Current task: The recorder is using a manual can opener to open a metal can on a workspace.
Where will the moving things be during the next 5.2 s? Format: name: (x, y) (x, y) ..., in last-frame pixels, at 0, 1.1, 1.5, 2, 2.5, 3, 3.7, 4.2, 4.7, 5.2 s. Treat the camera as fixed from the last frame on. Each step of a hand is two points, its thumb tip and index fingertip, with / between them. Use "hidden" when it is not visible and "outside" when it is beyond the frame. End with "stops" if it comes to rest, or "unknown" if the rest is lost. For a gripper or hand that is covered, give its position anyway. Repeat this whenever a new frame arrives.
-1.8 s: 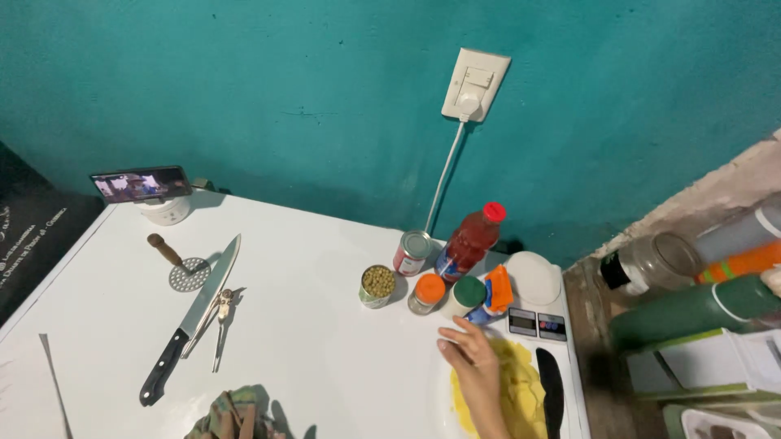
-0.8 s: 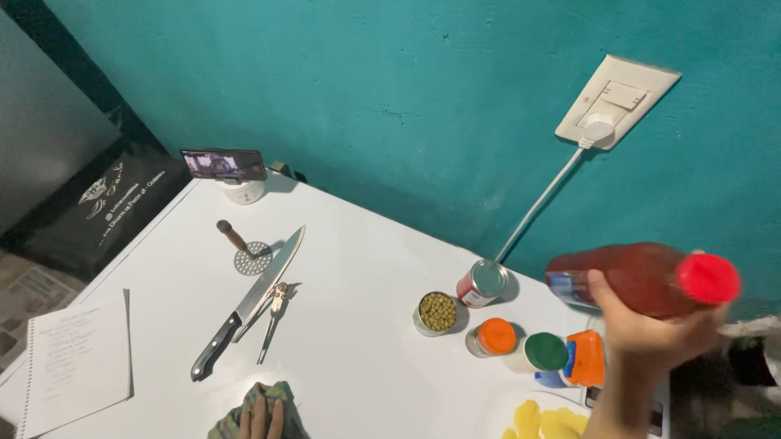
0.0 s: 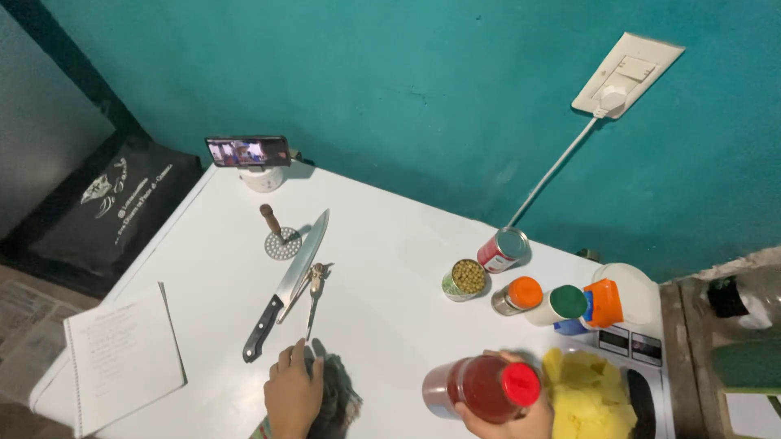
glass bottle of tomato sauce: (473, 385) (485, 386) (491, 391) stops
red bottle cap: (520, 384) (524, 386) (534, 396) stops
metal can opener: (312, 290) (339, 286) (382, 313) (428, 331) (422, 326) (471, 430) outside (558, 433) outside outside
left hand: (319, 359)/(300, 339) (334, 333)/(335, 325) (373, 362)/(376, 351) (413, 361)/(413, 359) (408, 383)/(411, 374) outside outside outside outside outside
right hand: (461, 406)/(496, 353) (469, 404)/(508, 362) (510, 438)/(583, 397) unknown

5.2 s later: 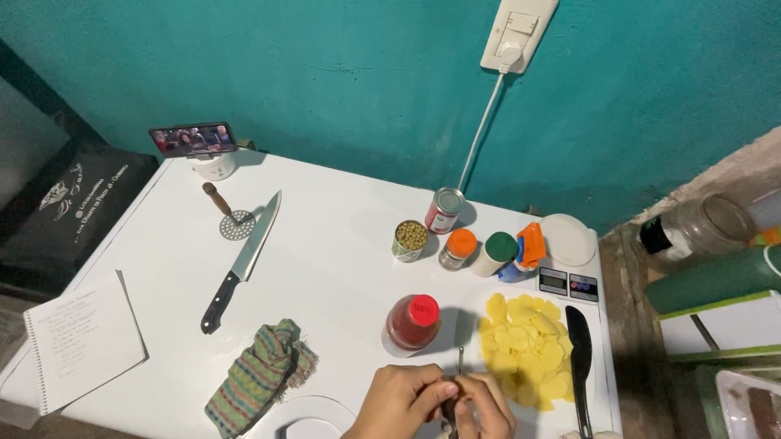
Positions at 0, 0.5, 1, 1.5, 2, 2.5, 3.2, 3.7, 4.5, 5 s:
metal can opener: (453, 396) (471, 334) (457, 322) (451, 324) (446, 321) (445, 320) (449, 318) stops
left hand: (452, 385)/(439, 399) (410, 341)/(390, 297) (443, 325)/(428, 303) (435, 317)/(425, 304) (433, 315)/(424, 307) (436, 318)/(424, 308) (439, 319)/(429, 307) (448, 329)/(433, 311) (439, 334)/(431, 319) (435, 344)/(432, 327)
right hand: (464, 393)/(459, 378) (465, 347)/(460, 351) (447, 336)/(453, 336) (442, 340)/(453, 331) (445, 340)/(455, 334) (449, 338)/(460, 330) (458, 340)/(462, 328) (452, 331)/(455, 315) (460, 337)/(460, 323) (448, 329)/(456, 322)

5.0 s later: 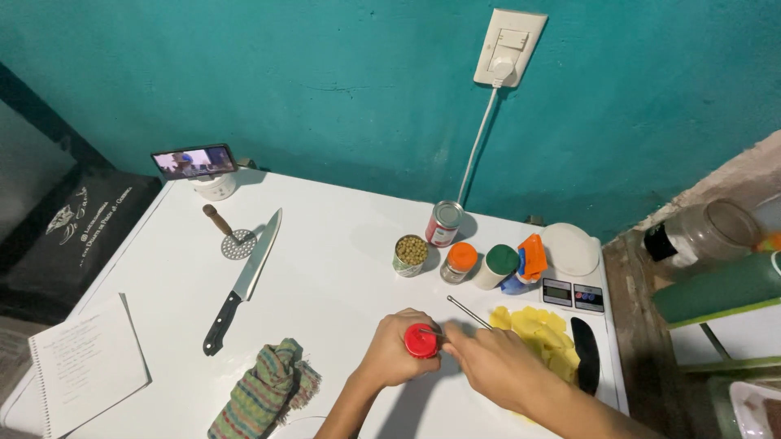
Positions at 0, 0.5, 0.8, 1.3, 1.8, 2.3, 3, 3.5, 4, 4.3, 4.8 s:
glass bottle of tomato sauce: (416, 344) (417, 346) (415, 349) (415, 359) (416, 362) (415, 359) (419, 358) (412, 369) stops
red bottle cap: (421, 340) (422, 342) (420, 344) (422, 354) (421, 357) (416, 349) (414, 352) (349, 351) (362, 354) (364, 353) (368, 356)
metal can opener: (450, 330) (448, 333) (450, 339) (450, 343) (448, 354) (446, 347) (477, 348) (461, 387) (455, 345) (444, 340) (442, 350)
left hand: (435, 362)/(432, 344) (432, 367)/(427, 352) (429, 368)/(438, 332) (432, 377)/(428, 346) (441, 373)/(432, 350) (444, 371)/(424, 321) (424, 365)/(420, 326) (333, 343)/(354, 341) (351, 358)/(359, 345) (357, 359)/(356, 345) (360, 358)/(361, 348)
right hand: (448, 347)/(457, 339) (465, 352)/(464, 339) (459, 362)/(457, 346) (452, 366)/(450, 345) (456, 372)/(461, 358) (450, 370)/(454, 355) (475, 372)/(477, 353) (484, 351)/(474, 345) (419, 373)/(448, 344) (430, 368)/(447, 341) (434, 372)/(435, 351)

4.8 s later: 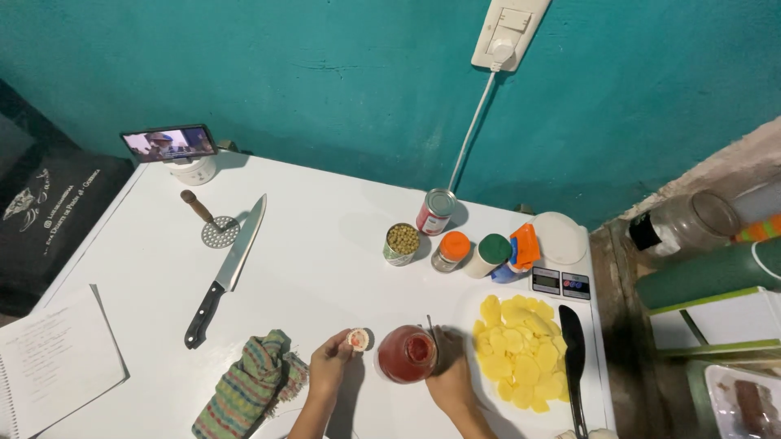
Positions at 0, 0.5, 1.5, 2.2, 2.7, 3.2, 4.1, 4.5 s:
glass bottle of tomato sauce: (405, 354) (405, 354) (405, 354) (393, 348) (392, 345) (392, 345) (404, 337) (426, 306)
red bottle cap: (358, 340) (358, 338) (342, 344) (342, 344) (352, 343) (409, 330) (406, 313) (429, 276)
metal can opener: (433, 334) (439, 362) stops
left hand: (349, 343)/(350, 333) (349, 353)/(345, 327) (320, 413)/(335, 399) (311, 388)/(313, 368) (358, 360)/(344, 321) (408, 378)/(367, 321) (434, 369)/(400, 317) (449, 362)/(419, 301)
right hand: (424, 356)/(425, 335) (436, 376)/(450, 349) outside/(411, 430) (370, 370)/(407, 318) (407, 405)/(405, 395) (400, 347)/(413, 323) (385, 341)/(413, 308) (405, 313)/(437, 280)

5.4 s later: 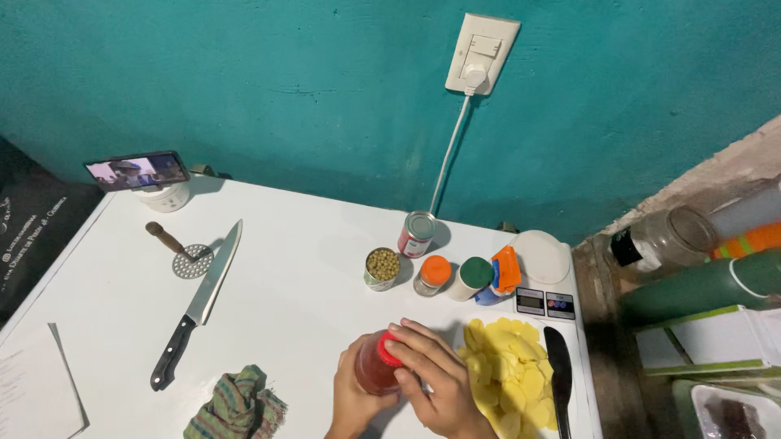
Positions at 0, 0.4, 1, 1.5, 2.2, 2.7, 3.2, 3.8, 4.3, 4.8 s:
glass bottle of tomato sauce: (377, 365) (382, 360) (377, 358) (377, 358) (377, 358) (377, 358) (376, 362) (362, 305) stops
red bottle cap: (390, 349) (410, 324) (405, 326) hidden hidden hidden (395, 333) stops
metal can opener: (423, 405) (423, 405) (423, 405) (423, 405) (423, 405) (423, 405) (423, 405) (423, 405) (423, 405) (411, 378)
sealed tin can with red label: (416, 234) (416, 234) (416, 234) (416, 234) (416, 234) (413, 235) (444, 221) (414, 392) (367, 390) (371, 386)
left hand: (400, 389)/(371, 336) (399, 387)/(372, 334) (353, 417)/(308, 360) (320, 418)/(314, 400) (314, 436)/(315, 410) outside/(293, 417) (399, 400)/(354, 330) (377, 334)/(350, 277) (329, 399)/(303, 361) outside/(324, 411)
right hand: (401, 367)/(392, 342) (426, 327)/(408, 320) (416, 317)/(412, 321) (414, 333)/(410, 323) (450, 397)/(448, 386) (402, 243)/(431, 201) (430, 236)/(464, 197) (408, 415)/(421, 355) (353, 418)/(377, 356) (403, 398)/(420, 367)

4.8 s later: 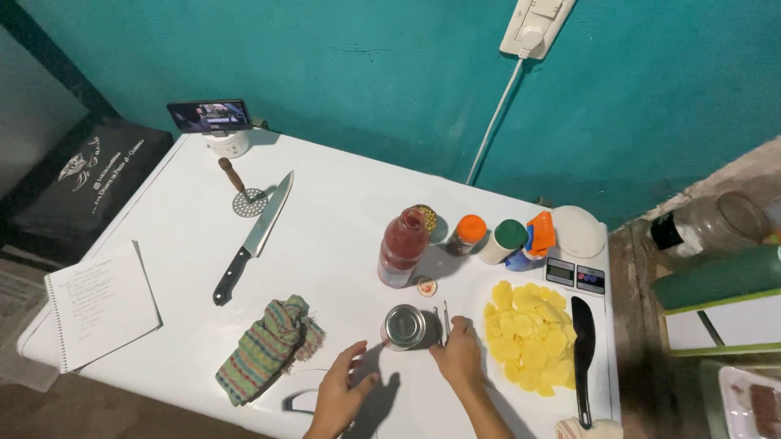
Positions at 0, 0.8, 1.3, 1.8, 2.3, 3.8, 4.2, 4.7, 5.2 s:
metal can opener: (443, 328) (434, 388) (443, 361) (433, 358) (432, 353) (427, 351) stops
left hand: (375, 378)/(362, 344) (425, 412)/(428, 388) (423, 380)/(425, 367) (422, 373)/(429, 369) (422, 380)/(438, 374) (425, 357)/(418, 362) (426, 359)/(424, 369) (423, 349)/(431, 365) (423, 354)/(412, 354)
right hand: (434, 345)/(452, 320) (450, 400)/(429, 398) (435, 384)/(432, 396) (430, 375)/(431, 392) (422, 363)/(435, 385) (435, 369)/(424, 358) (432, 373)/(429, 347) (442, 355)/(439, 341) (443, 351)/(435, 349)

